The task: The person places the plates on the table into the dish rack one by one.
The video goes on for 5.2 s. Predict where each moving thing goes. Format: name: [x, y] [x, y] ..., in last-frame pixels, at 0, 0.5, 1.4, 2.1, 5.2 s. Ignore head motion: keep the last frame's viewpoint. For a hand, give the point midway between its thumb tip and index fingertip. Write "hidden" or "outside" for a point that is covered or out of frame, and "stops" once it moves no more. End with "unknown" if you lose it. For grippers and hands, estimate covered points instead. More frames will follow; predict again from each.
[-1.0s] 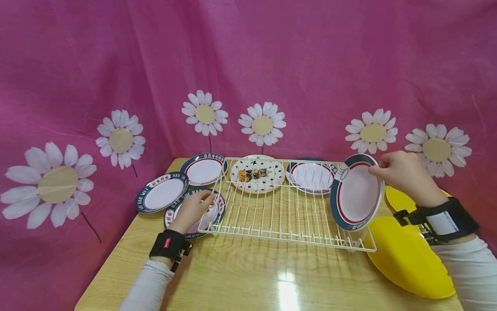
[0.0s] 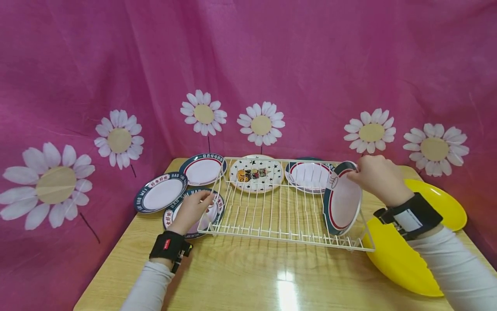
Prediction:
right hand: [352, 178] [354, 180] [358, 180] [388, 166] unknown

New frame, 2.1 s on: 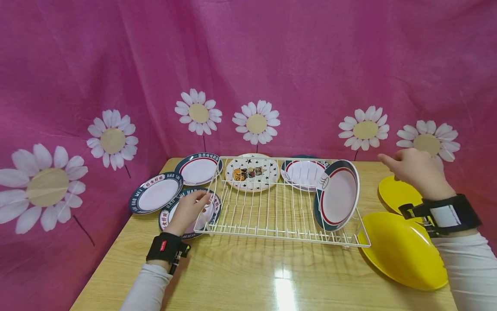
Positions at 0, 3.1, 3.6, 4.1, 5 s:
yellow plate: [412, 200] hidden hidden [405, 137] [348, 160]

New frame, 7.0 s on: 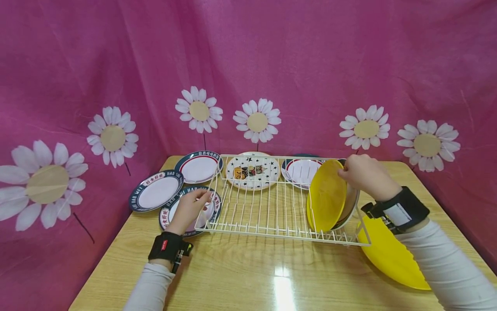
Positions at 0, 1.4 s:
right hand: [343, 178] [361, 171]

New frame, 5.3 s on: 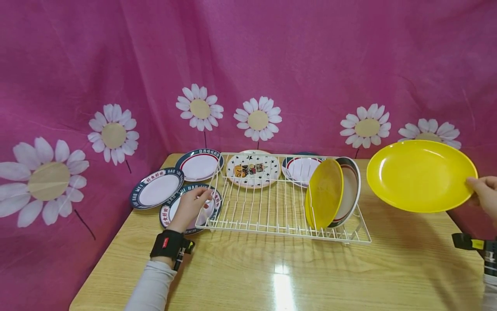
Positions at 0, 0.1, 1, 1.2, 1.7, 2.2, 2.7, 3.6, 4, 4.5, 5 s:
yellow plate: [422, 176] [422, 171] [353, 153] [340, 163] [328, 180] [325, 189] [322, 193] [316, 194] stops
right hand: [458, 180] [460, 175] [385, 139] [369, 146] [348, 160] [344, 168] [338, 174] [333, 176] [338, 170] [359, 162] [378, 160]

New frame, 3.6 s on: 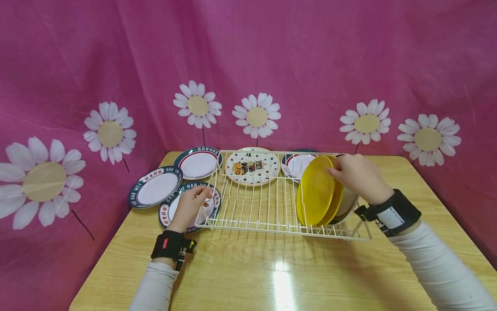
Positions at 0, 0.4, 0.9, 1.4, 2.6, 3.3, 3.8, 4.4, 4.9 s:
left hand: [216, 187] [216, 187] [216, 188] [217, 188] [216, 188] [216, 187] [205, 190] [176, 207] [164, 214]
right hand: [333, 174] [339, 167] [360, 159] [379, 156] [357, 199] [352, 197] stops

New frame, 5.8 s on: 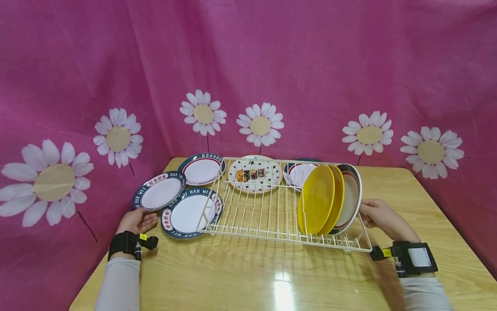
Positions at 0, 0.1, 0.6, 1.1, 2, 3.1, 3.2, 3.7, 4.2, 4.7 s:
white plate with lettered teal rim: [160, 192] [160, 192] [161, 189] [167, 174] [221, 171] [274, 191] [275, 192] [274, 192] [278, 188] [298, 178]
left hand: [158, 208] [158, 208] [157, 203] [160, 190] [199, 185] [240, 195] [241, 196] [242, 198] [243, 199] [225, 192]
right hand: [354, 207] [354, 207] [354, 207] [354, 207] [372, 195] [320, 188] [317, 188] [315, 185] [316, 177] [329, 170]

